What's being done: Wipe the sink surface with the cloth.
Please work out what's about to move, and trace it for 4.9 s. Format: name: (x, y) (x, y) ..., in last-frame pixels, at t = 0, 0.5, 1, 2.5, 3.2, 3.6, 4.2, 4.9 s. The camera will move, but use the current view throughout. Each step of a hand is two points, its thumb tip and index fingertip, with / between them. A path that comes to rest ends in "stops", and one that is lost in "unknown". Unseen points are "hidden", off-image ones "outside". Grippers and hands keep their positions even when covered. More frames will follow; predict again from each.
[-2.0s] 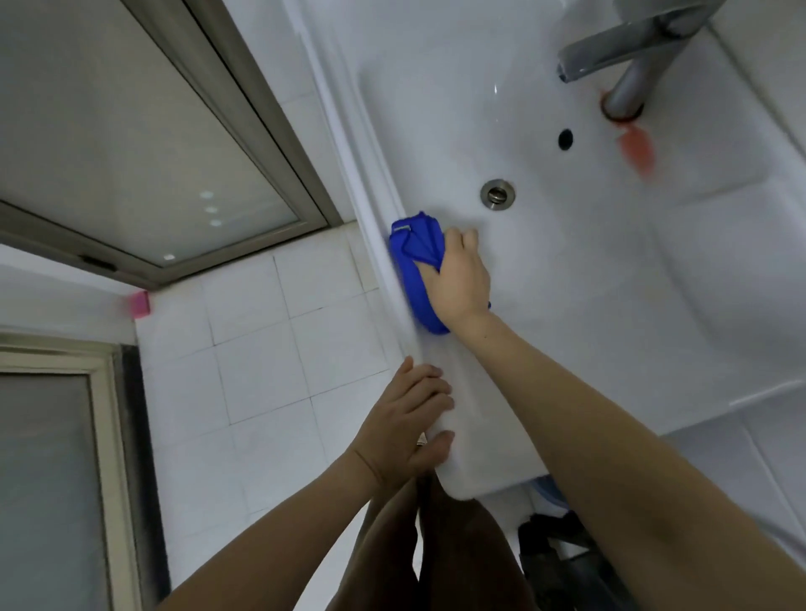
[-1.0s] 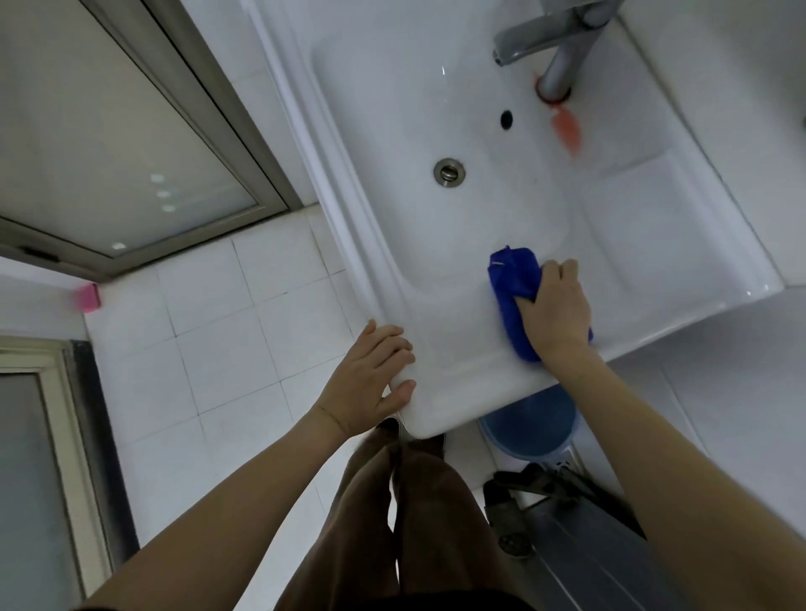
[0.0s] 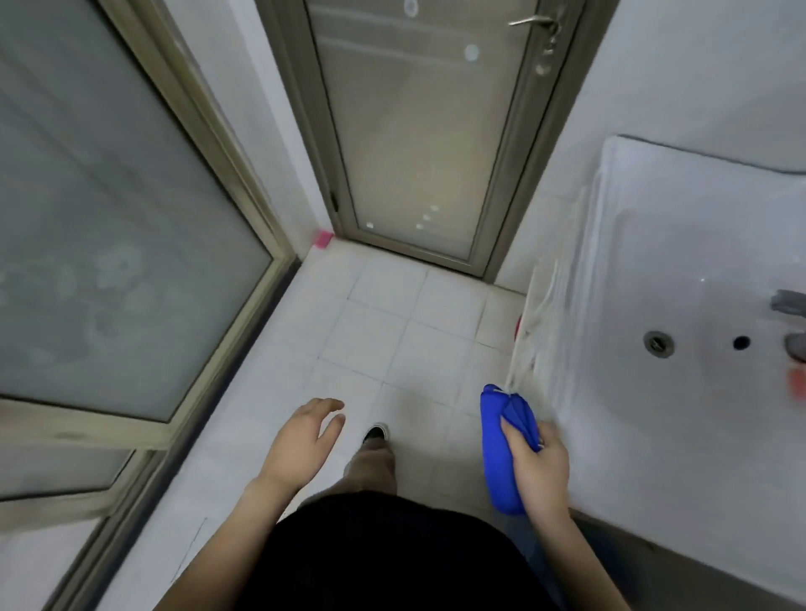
blue cloth: (508, 443) (418, 313) (464, 213) (618, 232) (752, 263) (787, 278) (795, 266) (779, 314)
left hand: (339, 414)/(344, 405) (274, 289)/(281, 287) (342, 189)/(347, 189) (609, 155)/(600, 176) (749, 226)/(769, 235) stops
right hand: (504, 423)/(514, 445) (422, 298)/(425, 309) (469, 196)/(469, 209) (633, 233)/(623, 237) (769, 264)/(760, 272) (795, 284)/(796, 292) outside/(801, 271) (769, 314)/(772, 319)

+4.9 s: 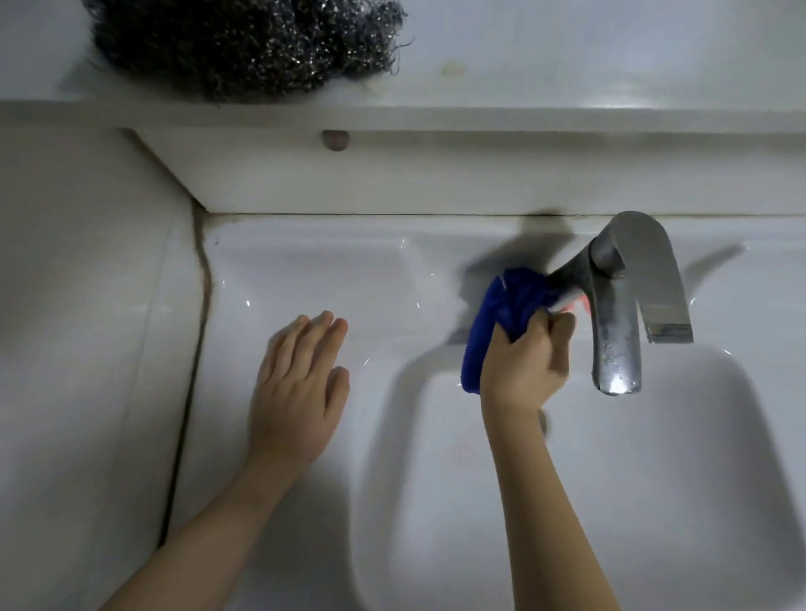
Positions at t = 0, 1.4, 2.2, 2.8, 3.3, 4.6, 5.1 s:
blue cloth: (501, 320) (481, 297) (487, 400) outside (795, 582) (639, 303) (658, 310)
left hand: (335, 364)/(333, 322) (332, 364)/(335, 321) (332, 368)/(335, 326) (481, 606)/(484, 541) (579, 539)/(567, 496) (500, 322)/(486, 292) (496, 327)/(484, 293)
right hand: (507, 332)/(517, 331) (490, 292)/(505, 297) (501, 388)/(510, 402) outside (791, 545)/outside (646, 305)/(655, 307) (670, 308)/(676, 309)

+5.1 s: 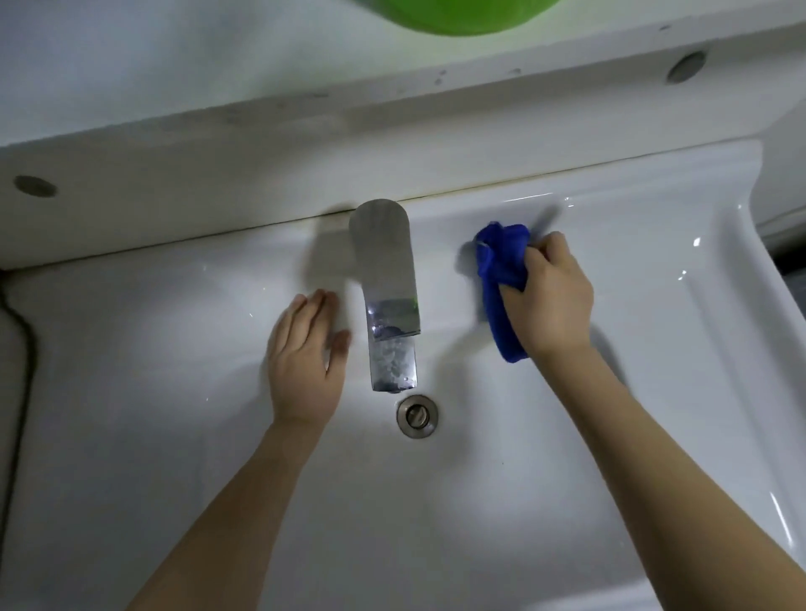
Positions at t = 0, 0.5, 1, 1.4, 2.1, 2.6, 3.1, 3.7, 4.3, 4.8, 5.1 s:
blue cloth: (504, 283) (525, 298) (471, 275) (515, 285) (428, 303) (434, 297) (477, 302) (448, 306) (438, 305) (485, 372) (535, 492)
left hand: (335, 331)/(325, 297) (337, 330)/(326, 298) (338, 330)/(330, 299) (331, 337)/(326, 310) (339, 329)/(328, 297) (340, 328)/(329, 296) (337, 330)/(326, 297) (338, 331)/(326, 297) (338, 330)/(326, 297) (325, 347)/(327, 306) (285, 418)/(299, 397)
right hand: (513, 280)/(521, 279) (532, 300)/(538, 277) (475, 271)/(485, 263) (519, 294)/(525, 274) (427, 299)/(431, 290) (437, 297)/(443, 291) (480, 305)/(490, 297) (452, 301)/(456, 297) (442, 299)/(448, 290) (493, 355)/(503, 364) (518, 444)/(525, 476)

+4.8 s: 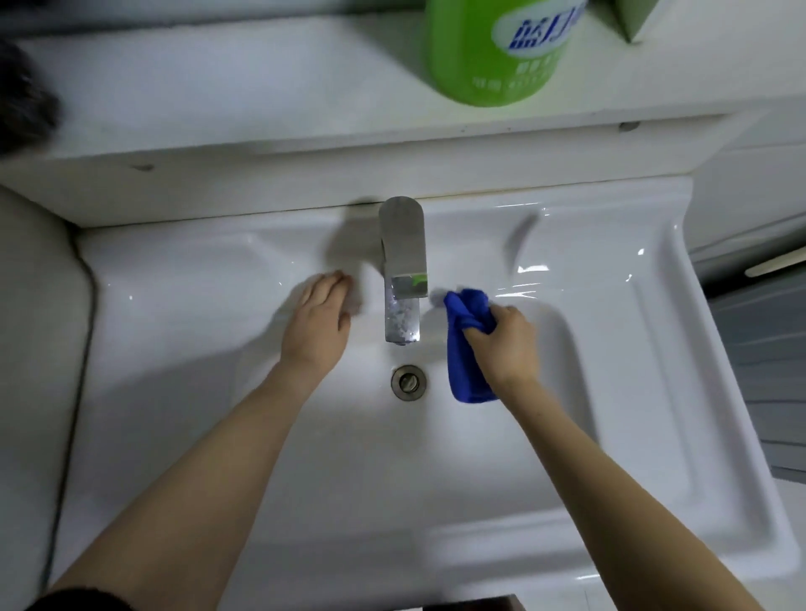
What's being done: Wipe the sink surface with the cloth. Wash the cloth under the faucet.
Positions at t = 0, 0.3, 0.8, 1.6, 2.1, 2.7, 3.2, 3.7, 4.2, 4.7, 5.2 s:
blue cloth: (469, 343) (499, 422) (511, 439) (500, 423) (387, 396) (378, 403) (383, 396) (394, 371) (388, 398) (388, 391) (382, 380)
left hand: (340, 315)/(344, 282) (315, 360)/(325, 347) (394, 318)/(389, 314) (379, 269)/(394, 278) (372, 368)/(388, 368) (355, 375)/(371, 373) (372, 378)/(390, 370) (391, 358)/(407, 367) (375, 374)/(392, 386) (389, 363)/(399, 381) (379, 362)/(380, 371)
right hand: (476, 329)/(483, 337) (490, 387)/(493, 412) (518, 411)/(498, 419) (503, 382)/(486, 404) (393, 375)/(379, 384) (413, 355)/(409, 368) (408, 353)/(381, 365) (387, 349)/(402, 373) (378, 366)/(385, 398) (389, 365)/(395, 391) (363, 383)/(378, 404)

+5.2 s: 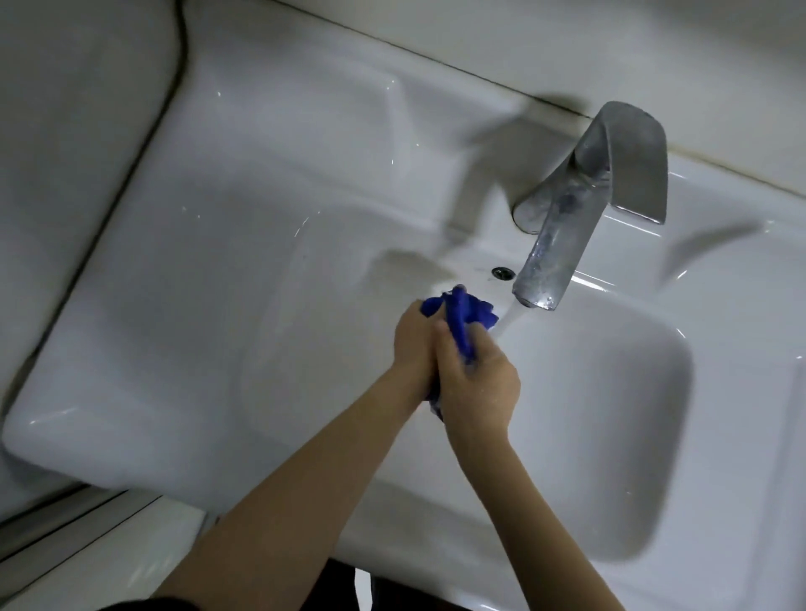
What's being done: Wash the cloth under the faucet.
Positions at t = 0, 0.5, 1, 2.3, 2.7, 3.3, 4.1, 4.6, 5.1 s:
blue cloth: (458, 330) (447, 358) (447, 366) (473, 375) (469, 367) (454, 358) (440, 391) (412, 408) (525, 478)
chrome faucet lever handle: (636, 160) (636, 160) (636, 160) (636, 160) (636, 160) (636, 160) (636, 160) (628, 179) (633, 187)
left hand: (458, 308)/(453, 318) (453, 322)/(452, 347) (453, 325)/(458, 333) (468, 345)/(475, 365) (458, 330)/(465, 351) (453, 298)/(461, 325) (435, 327)/(463, 343) (375, 312)/(404, 348) (610, 367)/(518, 382)
right hand: (441, 325)/(447, 356) (460, 300)/(451, 337) (453, 319)/(457, 359) (493, 317)/(490, 343) (496, 329)/(493, 348) (459, 324)/(456, 360) (579, 341)/(573, 320) (571, 318)/(609, 230) (547, 487)/(480, 407)

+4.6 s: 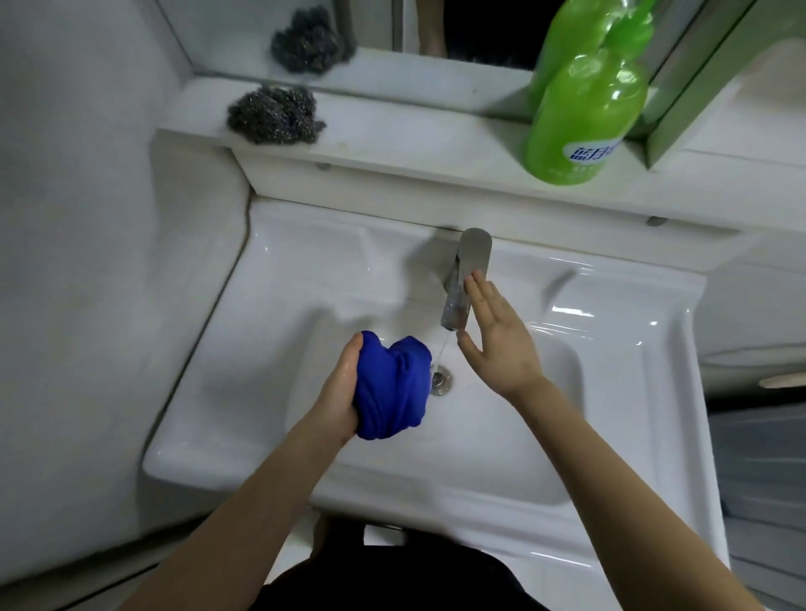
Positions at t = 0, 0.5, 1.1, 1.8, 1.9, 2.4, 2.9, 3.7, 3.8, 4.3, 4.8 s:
blue cloth: (392, 384) (437, 383) (477, 399) (434, 376) (432, 374) (420, 395) (420, 397) (421, 392) (421, 394) (432, 372) (415, 339)
left hand: (365, 336)/(382, 352) (437, 315)/(432, 349) (453, 395)/(499, 355) (401, 376)/(409, 373) (403, 379)/(402, 381) (446, 414)/(441, 408) (430, 424)/(421, 413) (426, 355)/(430, 358) (400, 350)/(419, 359) (441, 387)/(444, 338) (346, 299)/(379, 297)
right hand: (462, 324)/(469, 281) (440, 376)/(419, 366) (455, 410)/(425, 428) (435, 417)/(431, 387) (444, 407)/(432, 375) (446, 369)/(437, 345) (442, 384)/(441, 373) (449, 397)/(440, 386) (466, 406)/(453, 404) (458, 345)/(418, 344) (491, 360)/(459, 337)

